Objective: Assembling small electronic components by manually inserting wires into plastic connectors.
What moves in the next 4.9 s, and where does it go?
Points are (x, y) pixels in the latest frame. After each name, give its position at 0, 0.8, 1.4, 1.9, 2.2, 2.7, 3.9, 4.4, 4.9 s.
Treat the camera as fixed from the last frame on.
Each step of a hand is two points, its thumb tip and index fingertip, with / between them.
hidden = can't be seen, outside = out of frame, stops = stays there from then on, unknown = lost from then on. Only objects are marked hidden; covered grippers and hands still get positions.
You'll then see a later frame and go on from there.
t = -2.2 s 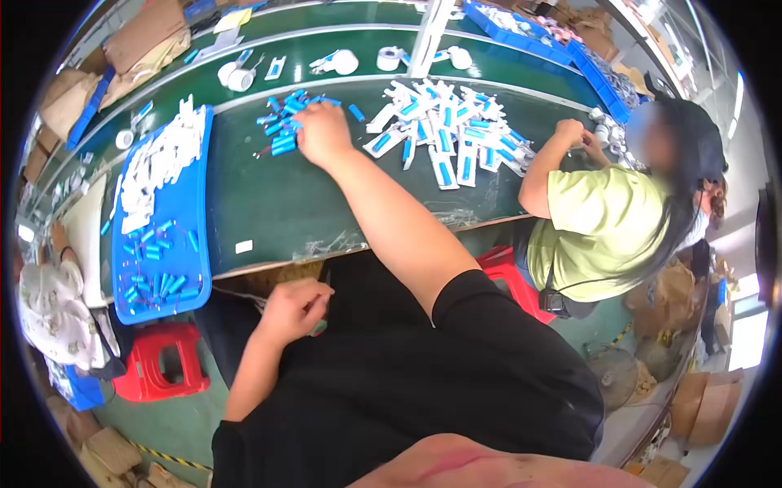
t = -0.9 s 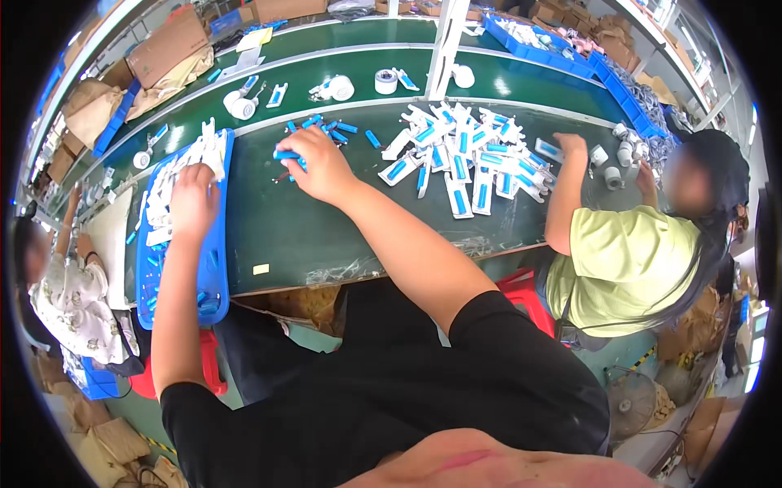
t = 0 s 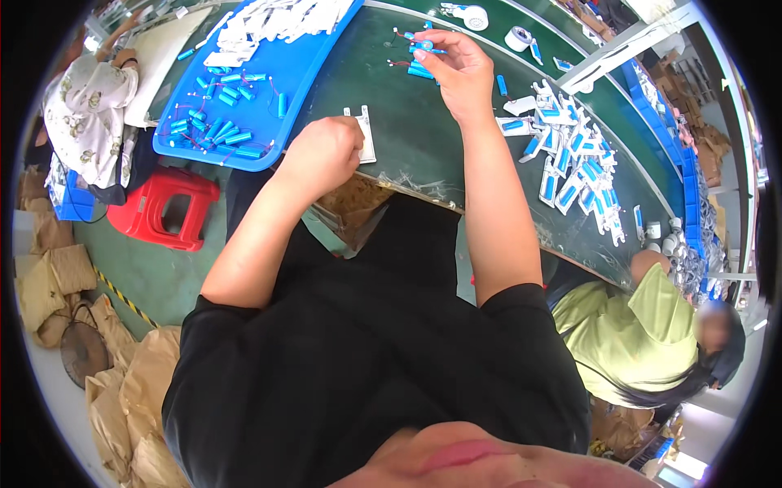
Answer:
blue battery with wires: (423, 45) (400, 62) (391, 93) (364, 132) (363, 137) (359, 144) hidden hidden hidden
blue battery with wires: hidden hidden hidden hidden hidden hidden (454, 72) (452, 78) (480, 47)
left hand: (351, 151)/(354, 149) (356, 141)/(358, 136) (351, 131)/(360, 117) (336, 223)/(334, 221) (342, 207)/(341, 199) (334, 206)/(331, 198) (322, 224)/(324, 216) (333, 225)/(335, 218) (353, 207)/(359, 207)
right hand: (417, 53)/(424, 38) (395, 67)/(404, 50) (391, 103)/(386, 82) (377, 143)/(362, 124) (375, 145)/(358, 128) (366, 165)/(352, 138) (449, 79)/(454, 66) (447, 81)/(455, 72) (490, 44)/(490, 42)

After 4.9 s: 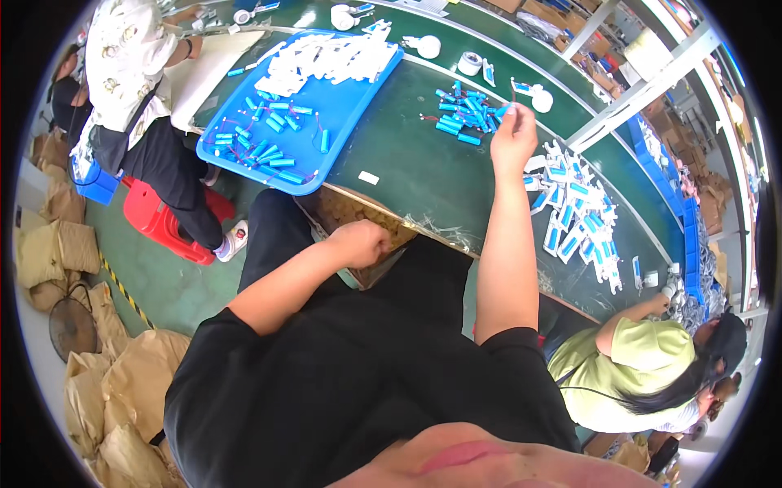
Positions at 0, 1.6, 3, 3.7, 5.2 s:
blue battery with wires: (502, 111) (424, 149) (452, 117) (452, 126) (443, 153)
white plastic battery holder: hidden (351, 74) (413, 175) (415, 177) (411, 183)
left hand: (375, 246)/(380, 247) (350, 92)/(342, 86) (408, 187)/(419, 180) (406, 187)/(405, 185) (375, 243)/(378, 237)
right hand: (511, 109)/(511, 106) (422, 164)/(420, 141) (457, 120)/(450, 109) (446, 131)/(445, 122) (444, 162)/(442, 148)

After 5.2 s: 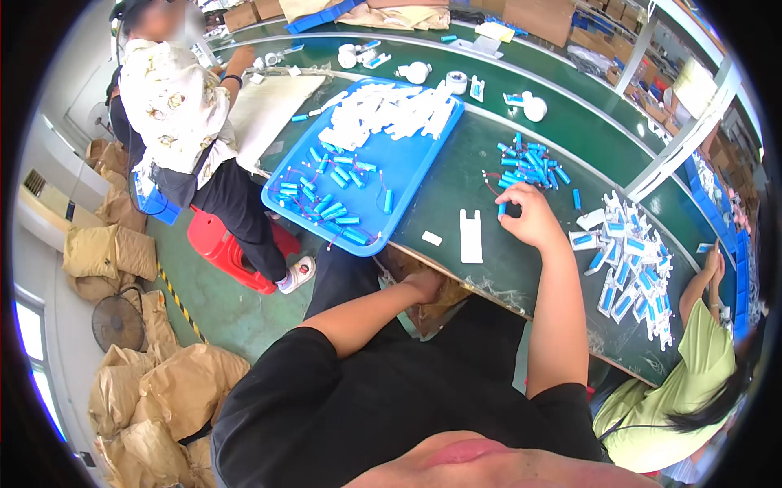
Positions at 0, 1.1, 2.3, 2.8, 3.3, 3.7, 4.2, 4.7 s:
blue battery with wires: (502, 209) (474, 244) (482, 223) (488, 214) (520, 175) hidden hidden hidden
white plastic battery holder: (470, 238) (468, 235) (481, 212) (487, 205) (525, 162) (642, 228) hidden hidden
left hand: (435, 290)/(439, 284) (431, 294)/(432, 290) (429, 294)/(431, 291) (430, 295)/(434, 290) (429, 295)/(430, 290) (428, 299)/(432, 298) (450, 304)/(454, 300) (415, 139)/(416, 123)
right hand: (503, 217)/(501, 203) (481, 256)/(477, 240) (486, 235)/(480, 217) (487, 227)/(486, 211) (520, 185)/(528, 169) (641, 219)/(653, 214) (538, 190)/(545, 173) (547, 172)/(550, 162)

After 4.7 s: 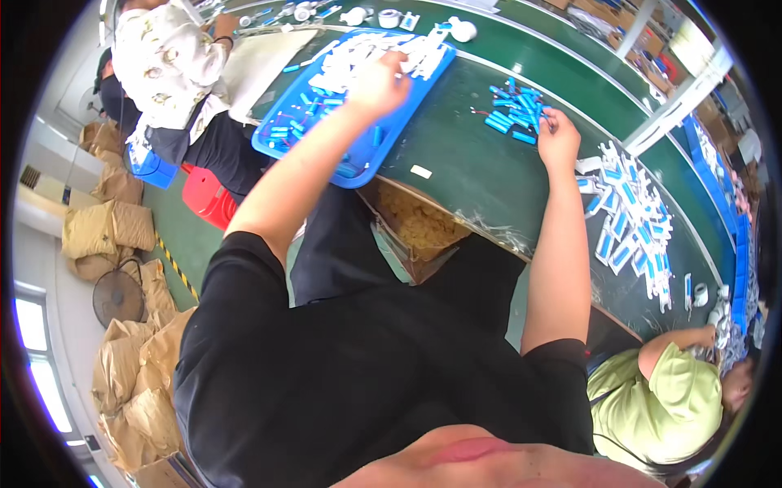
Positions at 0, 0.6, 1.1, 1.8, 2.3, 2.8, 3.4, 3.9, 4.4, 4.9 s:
blue battery with wires: (539, 123) (548, 105) (490, 163) (487, 159) (499, 148) (492, 150) (494, 149) (493, 148) (490, 128) (489, 130)
white plastic battery holder: hidden hidden (392, 69) (447, 173) (469, 189) (465, 189) (465, 190) (465, 193) (456, 187) (458, 189)
left hand: (406, 81)/(407, 66) (403, 82)/(405, 69) (382, 85)/(386, 74) (432, 175)/(437, 170) (456, 188)/(462, 180) (454, 182)/(458, 177) (456, 183)/(459, 174) (457, 184)/(460, 177) (450, 177)/(453, 172) (443, 176)/(448, 172)
right hand: (543, 120)/(546, 110) (542, 104)/(541, 96) (482, 133)/(474, 128) (486, 172)/(479, 154) (504, 163)/(497, 138) (497, 159)/(492, 142) (497, 158)/(493, 141) (500, 157)/(494, 140) (493, 135)/(486, 122) (492, 138)/(484, 125)

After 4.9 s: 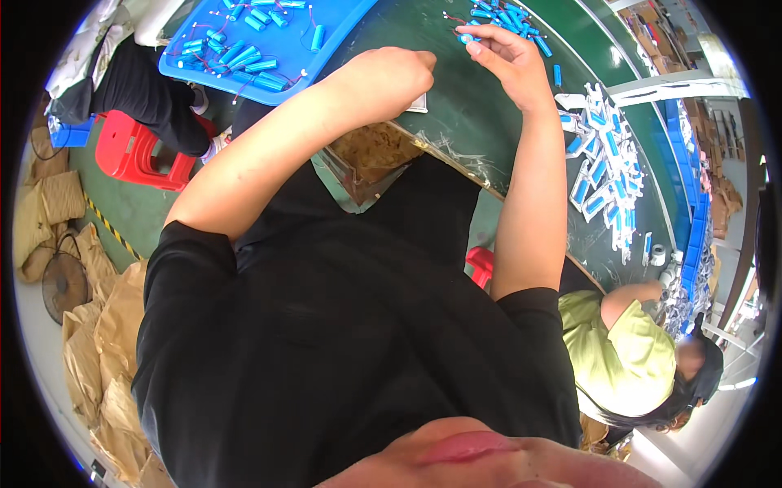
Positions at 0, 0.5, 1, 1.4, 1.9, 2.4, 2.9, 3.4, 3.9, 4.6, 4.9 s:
blue battery with wires: (467, 38) (452, 64) (421, 85) (423, 96) (620, 102) hidden hidden hidden hidden hidden hidden
white plastic battery holder: (418, 102) (416, 88) (414, 82) (421, 85) (613, 97) hidden hidden hidden hidden hidden hidden
blue battery with wires: hidden hidden (509, 59) (509, 59) (509, 59) (509, 57) (582, 50) (548, 32) (495, 31) (458, 68) (467, 58)
white plastic battery holder: hidden hidden hidden hidden hidden hidden outside (417, 40) (427, 97) (430, 114) (415, 88)
left hand: (400, 85)/(406, 82) (415, 61)/(421, 51) (376, 173)/(371, 171) (354, 159)/(357, 149) (357, 156)/(360, 150) (402, 34)/(418, 26) outside (364, 30)/(387, 24) (409, 107)/(417, 108) (414, 97)/(418, 94) (410, 69)/(420, 60)
right hand: (470, 47)/(461, 32) (453, 75)/(448, 54) (429, 101)/(420, 79) (420, 119)/(408, 86) (602, 85)/(621, 92) (498, 58)/(503, 47) (574, 40)/(578, 28) (517, 31)/(526, 20) (489, 38)/(490, 24) (456, 72)/(456, 60) (459, 64)/(461, 48)

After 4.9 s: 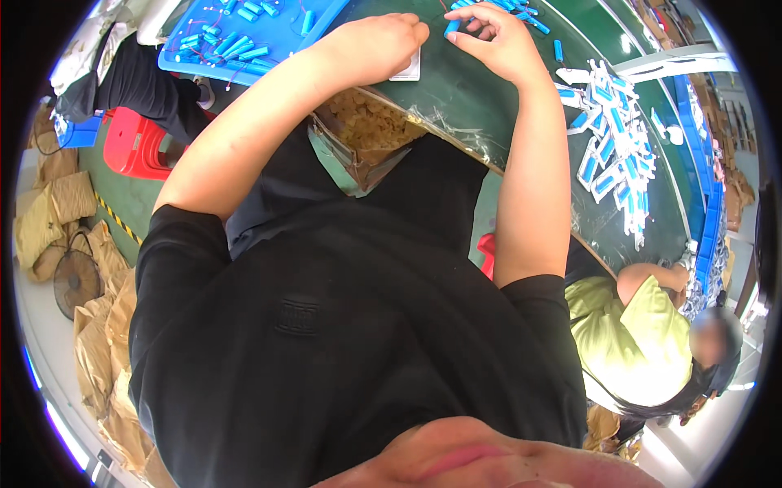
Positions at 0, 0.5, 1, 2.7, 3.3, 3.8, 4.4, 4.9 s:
blue battery with wires: (452, 27) (416, 41) (403, 61) hidden hidden hidden hidden hidden
blue battery with wires: hidden hidden hidden (468, 15) outside (493, 3) (457, 35) (456, 36)
white plastic battery holder: hidden hidden hidden outside (402, 49) (407, 57) (412, 62) (412, 71)
left hand: (403, 47)/(413, 38) (368, 47)/(374, 51) (358, 121)/(355, 115) outside (402, 76)/(405, 45) (399, 87)/(408, 77) (391, 67)/(388, 68) (406, 57)/(409, 47)
right hand: (452, 40)/(453, 24) (426, 57)/(420, 36) (399, 88)/(391, 58) (460, 23)/(470, 15) outside (504, 3)/outside (451, 33)/(454, 24) (457, 50)/(458, 29)

